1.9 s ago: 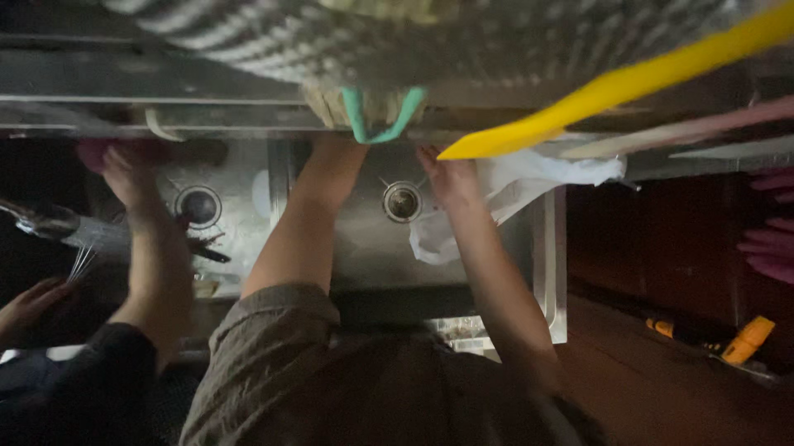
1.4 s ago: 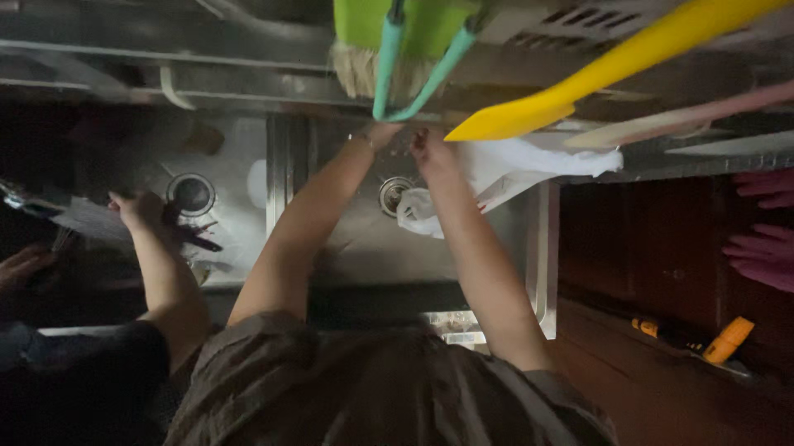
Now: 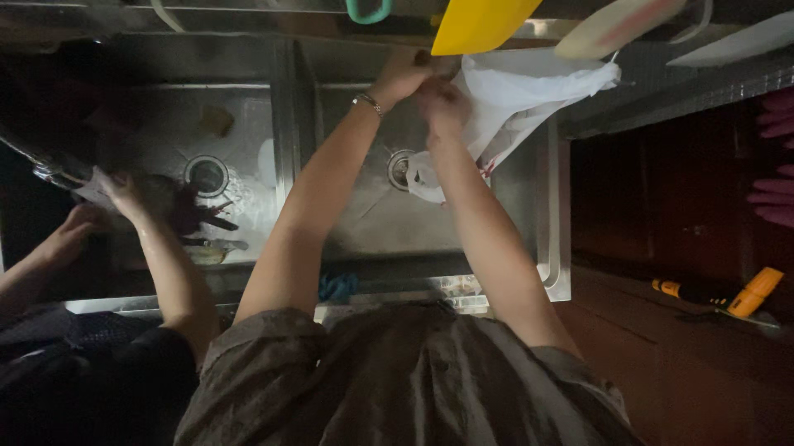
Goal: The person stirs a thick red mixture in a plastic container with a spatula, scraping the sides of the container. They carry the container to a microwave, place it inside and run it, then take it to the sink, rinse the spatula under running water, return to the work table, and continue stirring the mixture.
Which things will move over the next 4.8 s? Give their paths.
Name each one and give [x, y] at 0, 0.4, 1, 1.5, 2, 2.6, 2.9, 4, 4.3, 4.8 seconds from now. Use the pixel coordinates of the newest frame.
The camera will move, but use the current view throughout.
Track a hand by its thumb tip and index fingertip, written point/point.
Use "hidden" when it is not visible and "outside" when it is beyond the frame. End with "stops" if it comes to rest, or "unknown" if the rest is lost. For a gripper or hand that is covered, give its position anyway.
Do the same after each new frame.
white plastic bag with green print: [502, 105] [502, 105] [507, 110] [516, 128] [537, 208] [541, 188] [527, 159] [492, 89] stops
left hand: [446, 51]/[444, 47] [412, 124]/[418, 112] [499, 189]/[478, 140] [465, 171]/[475, 170] [438, 132]/[422, 112] [487, 116]/[490, 119] [474, 97]/[484, 104] [453, 47]/[437, 61] [436, 56]/[430, 73] [437, 67]/[426, 82]
right hand: [429, 64]/[421, 59] [394, 137]/[395, 137] [467, 263]/[461, 256] [493, 160]/[486, 150] [485, 155]/[493, 156] [503, 143]/[508, 136] [484, 125]/[480, 107] [451, 20]/[458, 5] [460, 13]/outside [476, 2]/outside

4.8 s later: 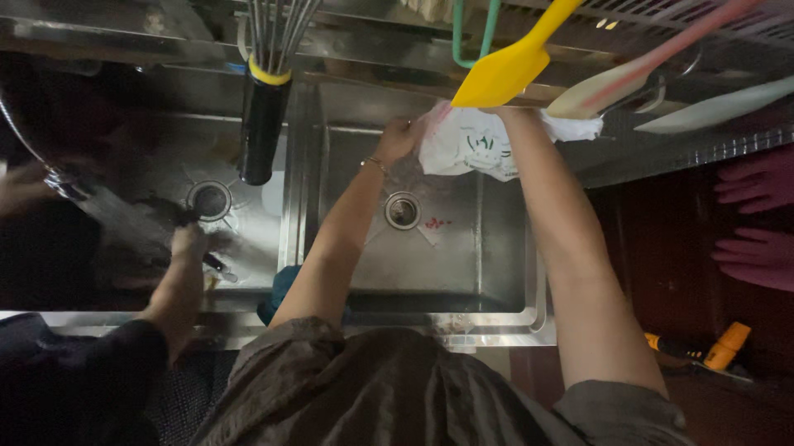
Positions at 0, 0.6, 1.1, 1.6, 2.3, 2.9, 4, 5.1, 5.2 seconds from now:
white plastic bag with green print: [484, 142] [549, 164] [493, 147] [493, 147] [493, 147] hidden hidden hidden hidden
left hand: [433, 121]/[423, 133] [422, 105]/[420, 91] [484, 63]/[482, 66] [410, 86]/[414, 86] [344, 433]/[342, 408] outside outside outside outside
right hand: [469, 72]/[474, 64] [480, 170]/[478, 168] [473, 252]/[467, 231] [511, 323]/[516, 319] [346, 398]/[346, 391] outside outside outside outside

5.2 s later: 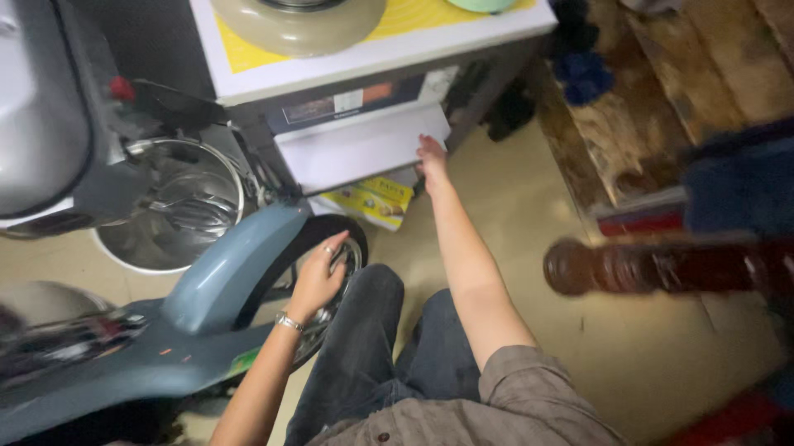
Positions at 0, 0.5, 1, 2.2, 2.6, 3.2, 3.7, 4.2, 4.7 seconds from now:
black microwave door with white handle: [345, 102] [341, 114] [347, 169] [322, 205] [352, 162] [352, 162] [352, 162] hidden hidden
clear plastic container of red mixture: hidden hidden [314, 73] [437, 190] [550, 238] outside outside outside outside
left hand: [342, 264]/[345, 233] [369, 218]/[367, 190] [411, 231]/[381, 219] [378, 271]/[352, 246] [495, 242]/[491, 220] outside outside outside unknown
right hand: [416, 131]/[422, 120] [412, 120]/[413, 102] [367, 94]/[363, 97] [480, 203]/[481, 204] [614, 270]/[620, 273] outside outside unknown

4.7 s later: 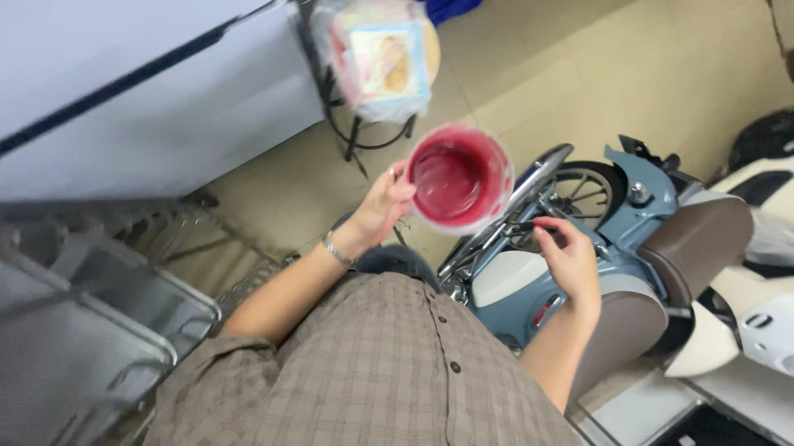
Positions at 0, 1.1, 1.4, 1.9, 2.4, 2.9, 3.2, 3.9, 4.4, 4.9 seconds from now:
clear plastic container of red mixture: [459, 178] outside outside outside outside outside outside outside outside outside
left hand: [408, 186]/[419, 159] outside outside outside outside outside outside outside outside outside
right hand: [538, 233]/[537, 224] outside outside outside outside outside outside outside outside outside

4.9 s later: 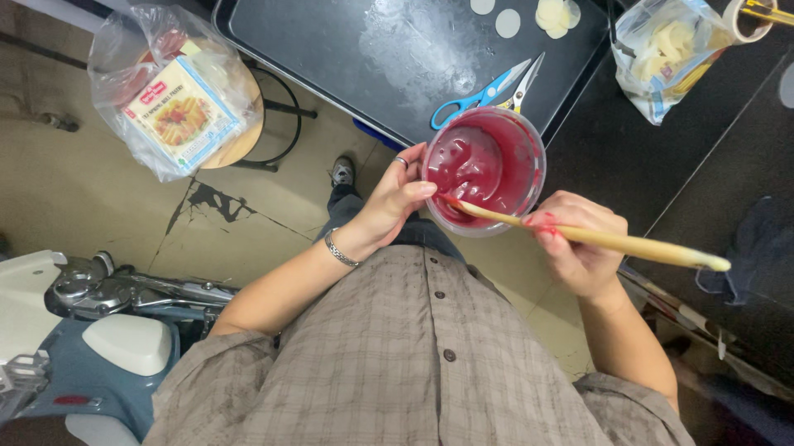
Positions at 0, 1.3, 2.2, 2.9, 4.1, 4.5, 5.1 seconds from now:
red-stained spatula with yellow handle: [564, 232] [524, 254] [589, 199] [550, 259] [572, 246] [542, 267] [585, 238]
left hand: [428, 186]/[430, 147] [416, 176]/[426, 141] [420, 183]/[426, 142] [415, 175]/[428, 137] [412, 178]/[428, 137] [410, 171]/[424, 135] [416, 179]/[423, 138]
right hand: [540, 226]/[534, 219] [502, 256]/[505, 240] [606, 197]/[588, 198] [517, 253]/[522, 240] [545, 238]/[555, 224] [505, 264]/[511, 250] [555, 241]/[549, 230]

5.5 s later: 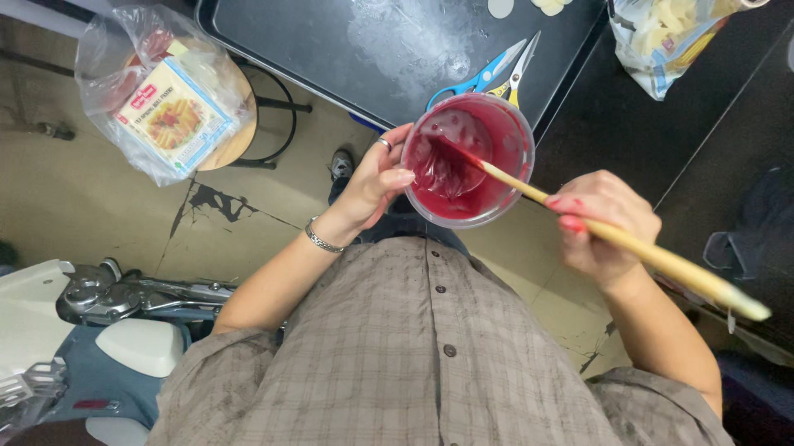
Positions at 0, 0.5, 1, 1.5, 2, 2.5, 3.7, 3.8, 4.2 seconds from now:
clear plastic container of red mixture: [468, 160] [470, 152] [467, 152] [461, 150] stops
red-stained spatula with yellow handle: [577, 217] [518, 252] [540, 249] [593, 175] [507, 229] [515, 252] [503, 232] [502, 238] [535, 233]
right hand: [558, 210]/[561, 200] [492, 247]/[497, 234] [517, 244]/[514, 233] [613, 176]/[605, 166] [493, 227]/[498, 214] [494, 247]/[493, 233] [487, 233]/[490, 220] [484, 238]/[486, 225] [520, 233]/[514, 223]

